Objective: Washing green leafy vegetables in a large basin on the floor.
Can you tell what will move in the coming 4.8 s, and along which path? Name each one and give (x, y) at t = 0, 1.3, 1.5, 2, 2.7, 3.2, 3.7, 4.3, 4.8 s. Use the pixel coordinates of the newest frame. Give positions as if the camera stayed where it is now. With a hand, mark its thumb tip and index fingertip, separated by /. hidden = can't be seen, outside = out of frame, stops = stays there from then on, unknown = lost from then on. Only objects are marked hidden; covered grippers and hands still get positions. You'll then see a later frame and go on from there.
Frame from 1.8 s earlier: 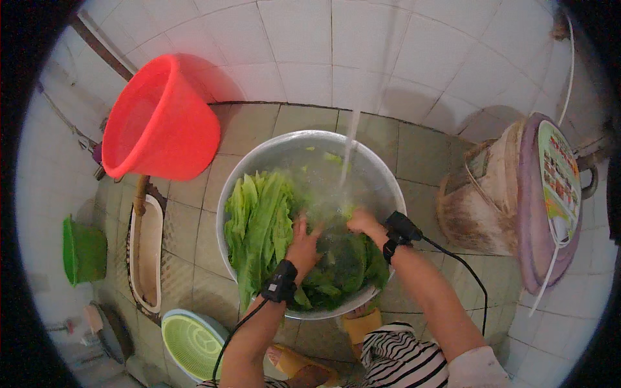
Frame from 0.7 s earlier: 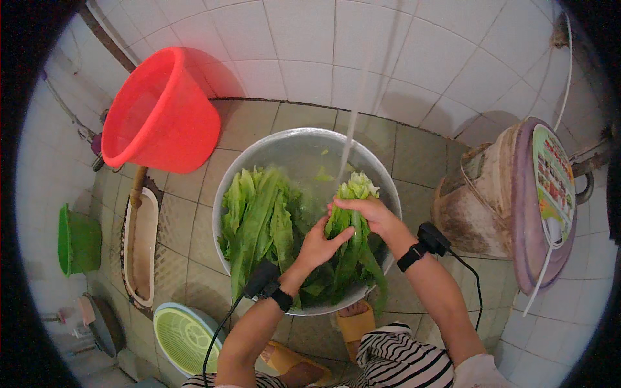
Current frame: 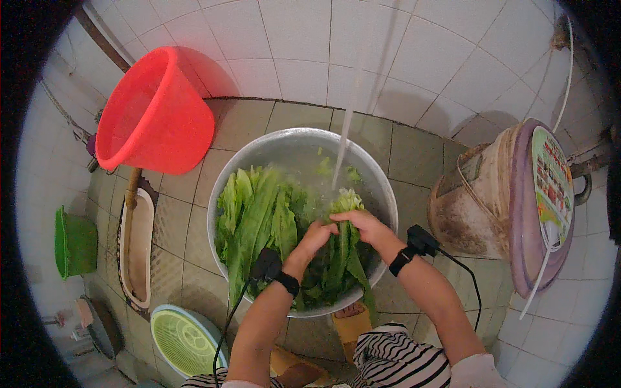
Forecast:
bunch of green leafy vegetables: (344, 238) (353, 249) (352, 253) (356, 193) (353, 239) (335, 200) (124, 287) (189, 329) (181, 338)
left hand: (335, 230)/(337, 224) (355, 228)/(351, 220) (359, 236)/(349, 228) (360, 215)/(339, 176) (346, 256)/(340, 235) (356, 236)/(322, 169) (146, 305)/(138, 285) (194, 331)/(190, 326) (180, 350)/(170, 338)
right hand: (333, 216)/(329, 215) (339, 215)/(341, 217) (348, 220)/(351, 215) (343, 172)/(344, 164) (346, 211)/(350, 204) (301, 184)/(307, 170) (91, 291)/(94, 281) (184, 315)/(190, 304) (310, 249)/(315, 242)

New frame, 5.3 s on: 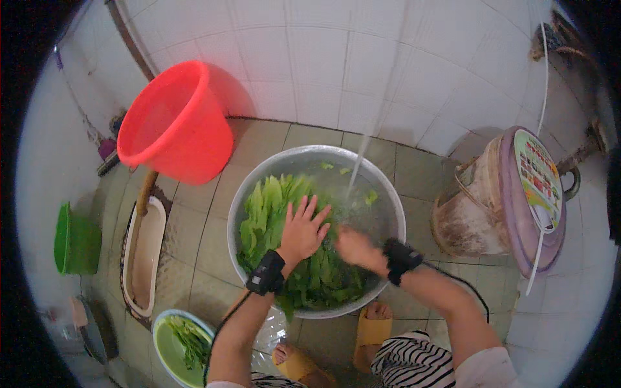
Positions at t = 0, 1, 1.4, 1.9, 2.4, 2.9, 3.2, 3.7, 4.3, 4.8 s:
bunch of green leafy vegetables: hidden hidden hidden hidden (328, 235) (333, 230) (334, 240) (341, 235) (339, 251) (336, 243)
left hand: (328, 228)/(328, 209) (288, 230)/(281, 218) (268, 226)/(263, 212) (300, 224)/(297, 213) (326, 227)/(307, 214) (318, 223)/(316, 215) (324, 225)/(312, 218) (320, 211)/(311, 192) (327, 238)/(324, 232) (326, 228)/(323, 212)

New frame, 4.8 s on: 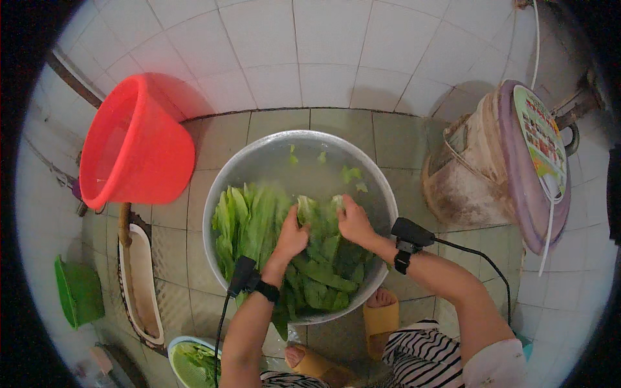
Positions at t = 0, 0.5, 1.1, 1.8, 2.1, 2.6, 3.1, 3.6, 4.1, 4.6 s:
bunch of green leafy vegetables: (324, 235) (330, 248) (328, 231) (333, 233) (331, 232) (348, 236) (362, 240) (386, 196) (366, 223) (359, 226)
left hand: (310, 221)/(303, 203) (318, 209)/(312, 214) (317, 216)/(314, 206) (315, 215)/(312, 217) (311, 216)/(307, 213) (321, 219)/(307, 209) (339, 234)/(324, 202) (306, 233)/(296, 218) (310, 228)/(303, 218) (310, 216)/(291, 190)
right hand: (336, 213)/(339, 204) (327, 209)/(332, 211) (336, 210)/(335, 201) (340, 207)/(345, 205) (348, 198)/(354, 196) (357, 214)/(362, 210) (374, 222)/(380, 211) (390, 147)/(399, 142) (339, 189)/(351, 185) (335, 205)/(332, 201)

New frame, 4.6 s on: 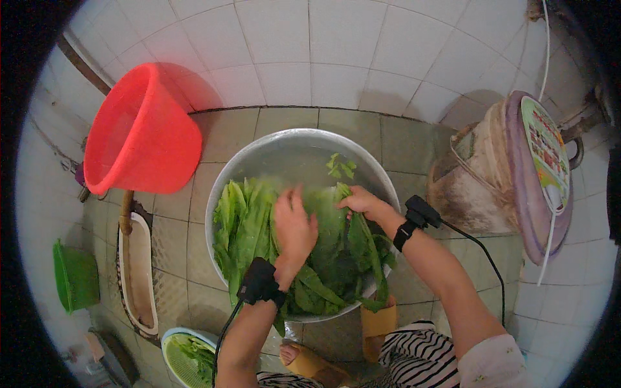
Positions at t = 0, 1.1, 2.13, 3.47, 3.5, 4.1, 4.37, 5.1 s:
bunch of green leafy vegetables: (359, 228) (350, 222) (350, 224) (358, 232) (358, 232) (356, 228) (357, 220) (345, 234)
left hand: (311, 215)/(293, 189) (311, 201)/(302, 191) (334, 211)/(325, 210) (316, 235)/(314, 218) (317, 239)/(316, 222) (335, 238)/(323, 227) (311, 218)/(303, 218) (310, 212)/(303, 212)
right hand: (335, 206)/(333, 201) (338, 197)/(341, 186) (332, 195)/(337, 195) (349, 211)/(352, 203) (352, 212)/(354, 205) (346, 205)/(354, 188) (353, 195)/(359, 182) (333, 207)/(338, 202)

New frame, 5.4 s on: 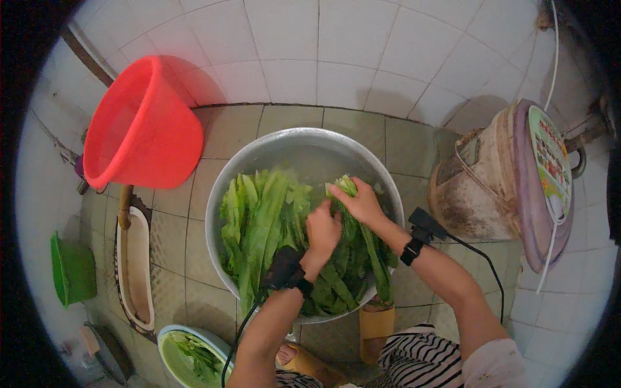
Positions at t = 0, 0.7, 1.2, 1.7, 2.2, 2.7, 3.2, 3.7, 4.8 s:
bunch of green leafy vegetables: (351, 223) (349, 239) (353, 218) (352, 229) (348, 236) (355, 232) (346, 217) (348, 229) (343, 215)
left hand: (338, 213)/(330, 207) (317, 221)/(307, 205) (313, 181)/(309, 180) (312, 204)/(303, 176) (317, 194)/(311, 198) (317, 218)/(319, 206) (317, 201)/(317, 196) (315, 205)/(308, 197) (344, 228)/(327, 203)
right hand: (332, 192)/(344, 181) (339, 215)/(344, 204) (344, 196)/(345, 182) (341, 202)/(350, 189) (335, 203)/(342, 196) (343, 202)/(347, 193) (339, 197)/(338, 189) (338, 201)/(340, 194) (326, 190)/(330, 179)

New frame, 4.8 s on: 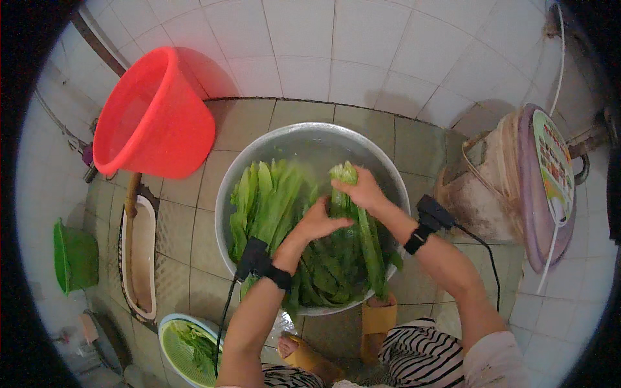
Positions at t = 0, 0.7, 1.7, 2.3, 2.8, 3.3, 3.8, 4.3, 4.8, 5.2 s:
bunch of green leafy vegetables: (349, 209) (124, 248) (202, 350) (192, 343) stops
bunch of green leafy vegetables: hidden hidden hidden (348, 206) (346, 203) (344, 201) (334, 233) (338, 211) (387, 207) (387, 215)
left hand: (351, 222)/(334, 197) (172, 231)/(171, 201) (206, 346)/(190, 337) (306, 197)/(291, 186) (316, 201)/(305, 185) (331, 178)/(326, 172) (317, 209)/(310, 210) (335, 178)/(331, 179) (358, 214)/(330, 198) (350, 216)/(345, 207)
right hand: (334, 184)/(338, 173) (293, 106)/(280, 102) (351, 184)/(349, 177) (361, 193)/(373, 197) (367, 199)/(370, 189) (366, 188)/(368, 180) (346, 212)/(349, 209) (339, 173)/(339, 176) (394, 167)/(398, 168) (389, 184)/(394, 179)

